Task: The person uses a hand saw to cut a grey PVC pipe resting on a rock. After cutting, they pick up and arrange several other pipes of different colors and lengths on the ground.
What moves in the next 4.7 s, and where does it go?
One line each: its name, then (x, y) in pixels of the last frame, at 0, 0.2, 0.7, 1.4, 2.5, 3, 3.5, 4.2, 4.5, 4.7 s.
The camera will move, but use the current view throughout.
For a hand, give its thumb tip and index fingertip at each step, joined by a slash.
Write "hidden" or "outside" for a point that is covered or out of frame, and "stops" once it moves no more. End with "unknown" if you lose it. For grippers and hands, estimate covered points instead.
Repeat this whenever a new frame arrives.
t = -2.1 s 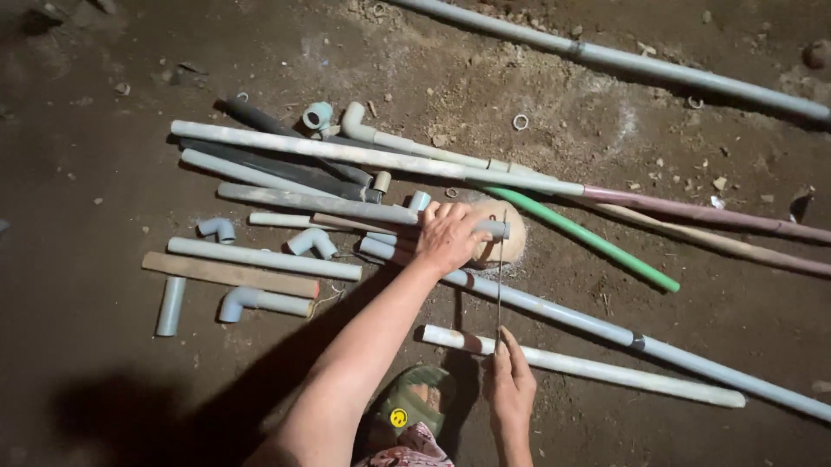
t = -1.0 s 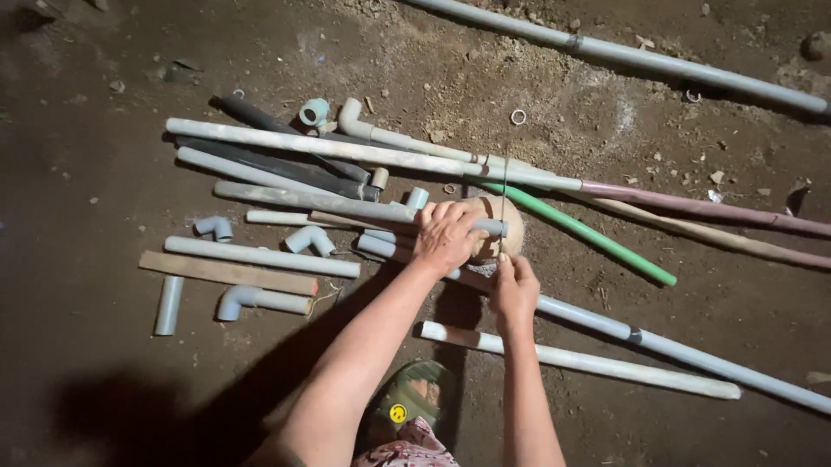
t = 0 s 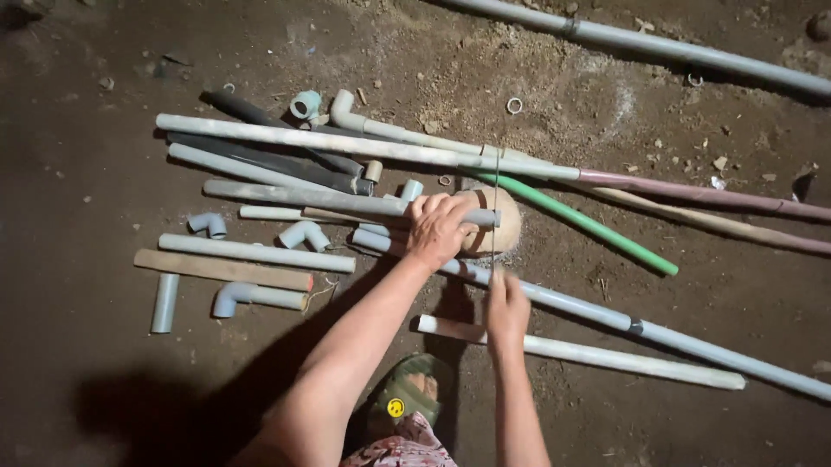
hand saw blade with black handle: (495, 227) (492, 202) (492, 275) (490, 240) (494, 223) (494, 277) (493, 225) (492, 208) (491, 211) (494, 203)
right hand: (498, 277)/(492, 295) (497, 245)/(486, 249) (495, 325)/(491, 314) (492, 287)/(491, 285) (499, 273)/(492, 276) (498, 334)/(493, 320) (494, 275)/(484, 287) (500, 254)/(489, 260) (491, 257)/(487, 252) (495, 253)/(491, 250)

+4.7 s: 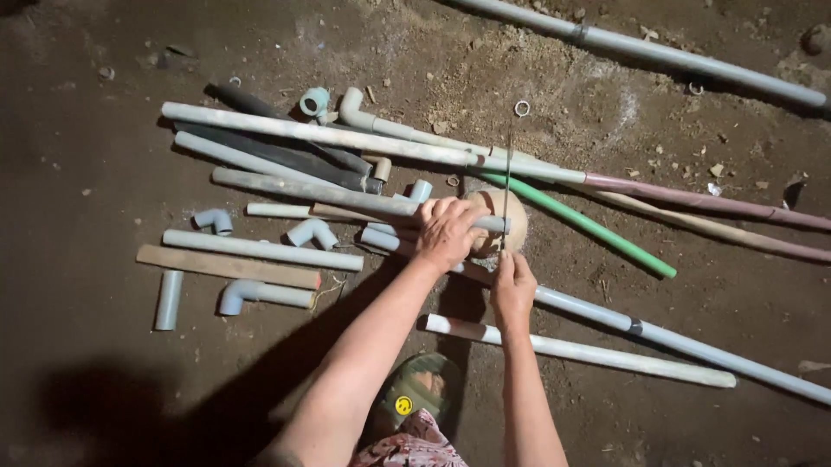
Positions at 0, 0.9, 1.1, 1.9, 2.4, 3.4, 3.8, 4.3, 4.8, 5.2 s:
hand saw blade with black handle: (505, 208) (500, 252) (503, 284) (501, 259) (499, 277) (503, 219) (500, 276) (504, 268) (500, 265) (505, 210)
right hand: (505, 257)/(501, 254) (500, 297)/(497, 293) (508, 329)/(502, 321) (504, 305)/(499, 300) (501, 320)/(498, 310) (506, 269)/(497, 276) (500, 323)/(496, 312) (510, 313)/(502, 308) (500, 306)/(497, 303) (504, 251)/(498, 252)

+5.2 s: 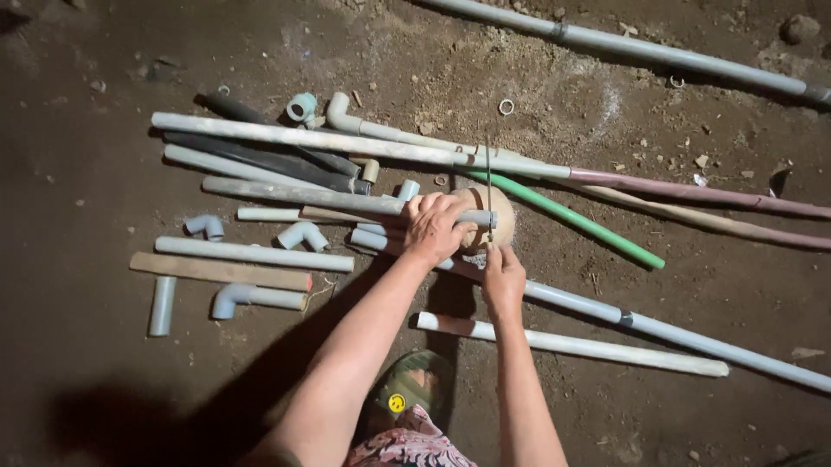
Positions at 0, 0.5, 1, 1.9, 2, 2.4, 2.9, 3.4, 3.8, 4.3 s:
hand saw blade with black handle: (490, 204) (489, 220) (487, 275) (489, 229) (489, 203) (487, 273) (493, 222) (489, 215) (488, 237) (489, 213)
right hand: (490, 244)/(485, 246) (490, 268)/(486, 269) (490, 320)/(485, 313) (492, 279)/(486, 281) (488, 246)/(483, 251) (488, 317)/(486, 312) (487, 271)/(483, 267) (491, 259)/(486, 261) (485, 283)/(484, 279) (490, 259)/(485, 262)

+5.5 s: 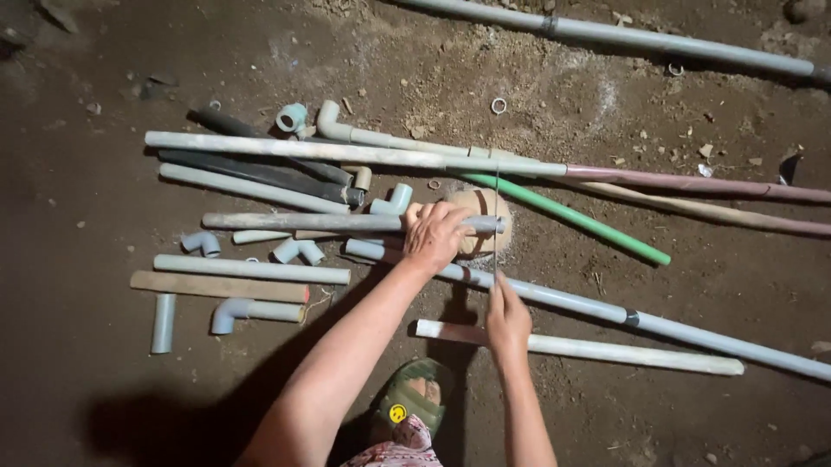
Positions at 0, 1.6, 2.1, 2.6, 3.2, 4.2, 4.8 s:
hand saw blade with black handle: (496, 240) hidden outside (513, 368) (476, 383) (459, 370) (459, 370)
grey PVC pipe: (353, 223) (342, 205) stops
short pipe with blue elbow: (253, 309) (253, 309) (253, 309) (279, 269) (255, 319) stops
black rubber strip: hidden (349, 310) (349, 310) (349, 310) (351, 318) (459, 255) (410, 216)
left hand: (469, 233)/(474, 217) (247, 405)/(227, 382) (161, 447)/(165, 395) (287, 326)/(286, 320) (352, 331)/(351, 321) (420, 245)/(419, 244) (414, 226)/(401, 218)

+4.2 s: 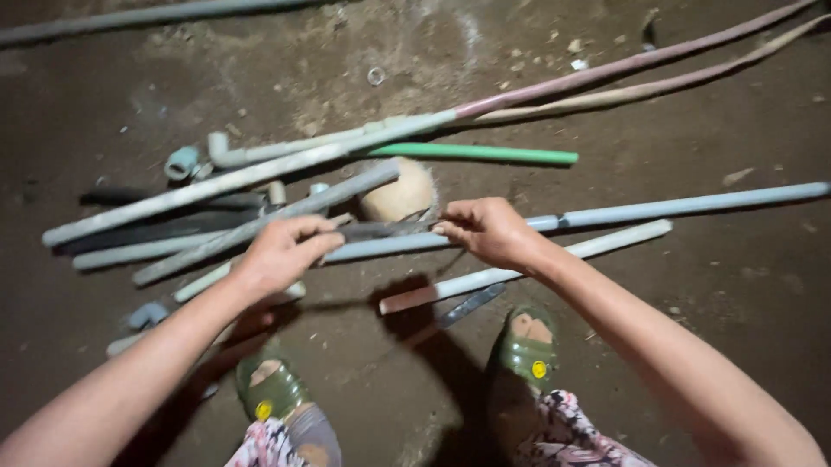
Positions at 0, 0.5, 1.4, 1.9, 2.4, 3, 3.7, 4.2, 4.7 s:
white PVC pipe: (532, 266) (538, 263) (523, 251) (539, 275) (538, 265) stops
long blue-grey pipe with black tape: (561, 222) (561, 222) (561, 222) (561, 222) (570, 230) (658, 216) (639, 213) stops
green pipe with black end: (448, 152) (448, 152) (448, 152) (448, 152) (448, 152) (448, 152) (433, 153) (422, 155) (405, 162)
black rubber strip: (383, 230) (307, 214) (329, 260) (283, 211) (261, 213) (283, 264) (299, 254) (305, 274) (297, 280)
left hand: (339, 235)/(339, 235) (309, 223)/(295, 220) (320, 253)/(309, 245) (265, 204)/(272, 196) (261, 215)/(260, 204) (286, 271)/(293, 261) (294, 265)/(308, 254) (312, 275)/(315, 273) (308, 284)/(310, 280)
right hand: (442, 231)/(442, 233) (471, 295)/(466, 274) (452, 273)/(439, 260) (486, 297)/(473, 281) (524, 251)/(516, 234) (595, 221)/(594, 215) (556, 199)/(558, 178) (556, 182)/(548, 175) (564, 188)/(563, 181)

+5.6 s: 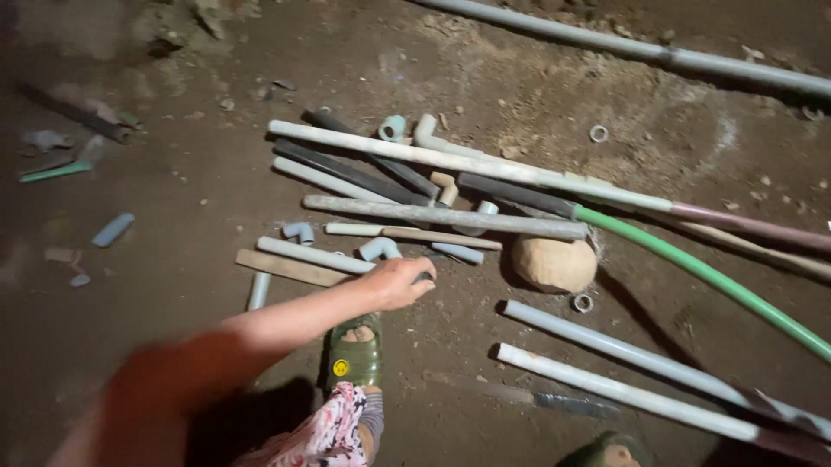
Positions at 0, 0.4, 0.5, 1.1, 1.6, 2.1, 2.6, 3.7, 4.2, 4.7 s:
green pipe with black end: (530, 203) (503, 193) (496, 191) (418, 234) stops
long joined white, pink and green pipe: (714, 218) (714, 218) (714, 218) (714, 218) (787, 247) (758, 313) (559, 298) (369, 224) (402, 243) (428, 286)
black rubber strip: (423, 276) (444, 289) (447, 295) (432, 286) (406, 270) hidden hidden hidden hidden hidden
left hand: (432, 287)/(433, 278) (450, 306)/(451, 296) (453, 311)/(455, 300) (440, 295)/(443, 285) (414, 281)/(423, 269) (478, 272)/(509, 216) (414, 286)/(421, 265) unknown

